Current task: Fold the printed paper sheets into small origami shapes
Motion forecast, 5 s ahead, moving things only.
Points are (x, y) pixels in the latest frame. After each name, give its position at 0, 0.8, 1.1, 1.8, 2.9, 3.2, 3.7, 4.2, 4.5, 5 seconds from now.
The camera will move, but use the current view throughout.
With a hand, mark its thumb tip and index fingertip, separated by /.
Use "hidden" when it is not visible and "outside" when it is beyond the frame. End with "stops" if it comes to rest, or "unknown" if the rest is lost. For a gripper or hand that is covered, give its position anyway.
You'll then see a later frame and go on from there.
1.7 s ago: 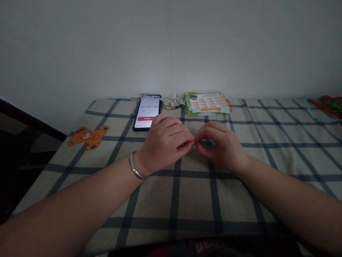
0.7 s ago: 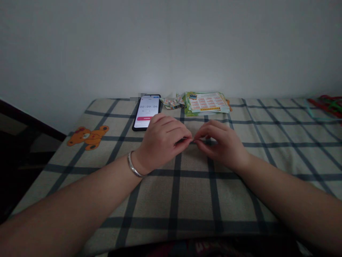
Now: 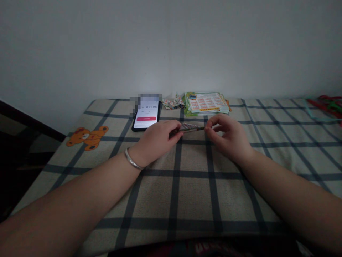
small folded printed paper: (191, 128) (197, 132) (197, 132) (194, 130) (199, 134) (195, 136) (195, 133) (194, 138) (194, 141) (194, 139)
left hand: (181, 133)/(179, 131) (185, 132)/(187, 133) (185, 133)/(185, 132) (187, 132)/(187, 127) (191, 143)/(191, 140) (191, 139)/(188, 137) (193, 140)/(196, 137) (189, 136)/(188, 138) (190, 139)/(189, 140) (190, 142)/(190, 145)
right hand: (207, 129)/(207, 130) (205, 134)/(202, 134) (205, 132)/(204, 133) (196, 135)/(199, 136) (197, 135)/(198, 136) (194, 143)/(195, 132) (200, 136)/(199, 138) (198, 142)/(198, 142) (197, 143)/(197, 144) (195, 147)/(194, 147)

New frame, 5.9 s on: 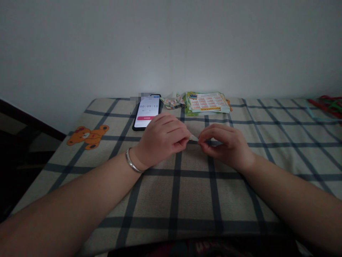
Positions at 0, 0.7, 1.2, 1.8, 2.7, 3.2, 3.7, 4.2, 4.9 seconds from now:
small folded printed paper: (194, 138) (191, 131) (187, 130) (190, 134) (193, 133) (187, 125) (189, 128) (188, 129) (189, 131)
left hand: (186, 136)/(186, 138) (183, 128)/(185, 118) (182, 128)/(182, 113) (185, 130)/(190, 132) (186, 132)/(190, 128) (189, 138)/(188, 116) (189, 138)/(190, 119) (186, 134)/(190, 121) (185, 134)/(189, 122)
right hand: (202, 144)/(201, 145) (202, 142)/(201, 142) (199, 144)/(197, 144) (196, 137)/(194, 138) (198, 137)/(198, 136) (189, 128)/(191, 128) (191, 132)/(195, 130) (194, 131)/(195, 129) (195, 132)/(194, 130)

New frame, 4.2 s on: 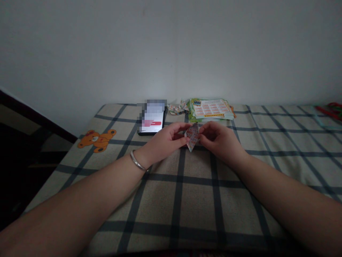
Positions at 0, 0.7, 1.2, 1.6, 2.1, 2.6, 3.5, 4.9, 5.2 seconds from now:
small folded printed paper: (192, 136) (192, 137) (192, 143) stops
left hand: (190, 140)/(193, 128) (189, 140)/(193, 128) (187, 142)/(193, 134) (186, 143)/(193, 137) (186, 145)/(192, 142) (186, 141)/(185, 137) (181, 141)/(183, 144) (180, 146)/(184, 148) (179, 148)/(184, 148)
right hand: (197, 138)/(199, 135) (198, 138)/(197, 136) (202, 140)/(202, 141) (202, 141)/(199, 139) (199, 147)/(196, 147) (201, 142)/(198, 142) (198, 144)/(194, 145) (199, 147)/(193, 149) (197, 146)/(189, 141)

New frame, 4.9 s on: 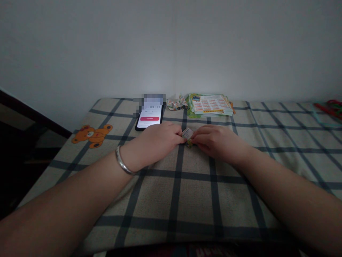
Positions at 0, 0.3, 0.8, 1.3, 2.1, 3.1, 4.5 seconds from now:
left hand: (178, 142)/(182, 144) (177, 144)/(182, 144) (176, 144)/(184, 144) (177, 145)/(183, 145) (178, 150)/(183, 145) unknown
right hand: (197, 143)/(192, 145) (195, 141)/(187, 137) (193, 141)/(188, 136) (193, 140)/(190, 137) (197, 140)/(196, 140) (199, 139)/(201, 137) (194, 145)/(192, 146)

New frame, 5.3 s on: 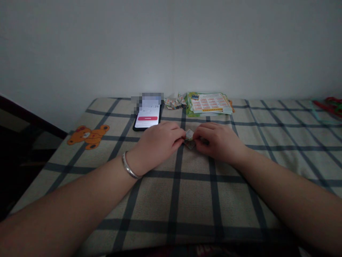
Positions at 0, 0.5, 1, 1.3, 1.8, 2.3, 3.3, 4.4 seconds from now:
right hand: (198, 141)/(195, 141) (191, 144)/(190, 143) (196, 142)/(196, 143) (198, 139)/(202, 141) (200, 140)/(202, 143) (200, 140)/(200, 142) (198, 139)/(195, 138) (193, 135)/(196, 139)

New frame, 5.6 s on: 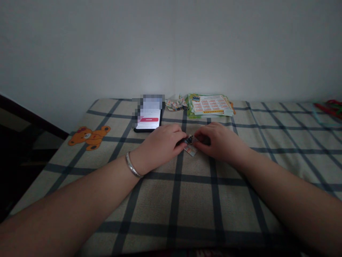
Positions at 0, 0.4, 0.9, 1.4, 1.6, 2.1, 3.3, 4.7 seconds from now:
small folded printed paper: (190, 145) (191, 141) (192, 135) (193, 136) (194, 139) (192, 132) (187, 138) (187, 143)
left hand: (185, 143)/(185, 141) (186, 140)/(189, 133) (186, 139)/(187, 138) (186, 138)/(184, 138) (188, 142)/(186, 142) (185, 133)/(183, 135) (190, 138)/(188, 139) (188, 140)/(181, 146)
right hand: (195, 143)/(197, 141) (196, 141)/(197, 141) (195, 138)/(193, 137) (196, 136)/(195, 137) (197, 139)/(194, 139) (197, 131)/(199, 133) (194, 138)/(199, 136) (191, 141)/(190, 144)

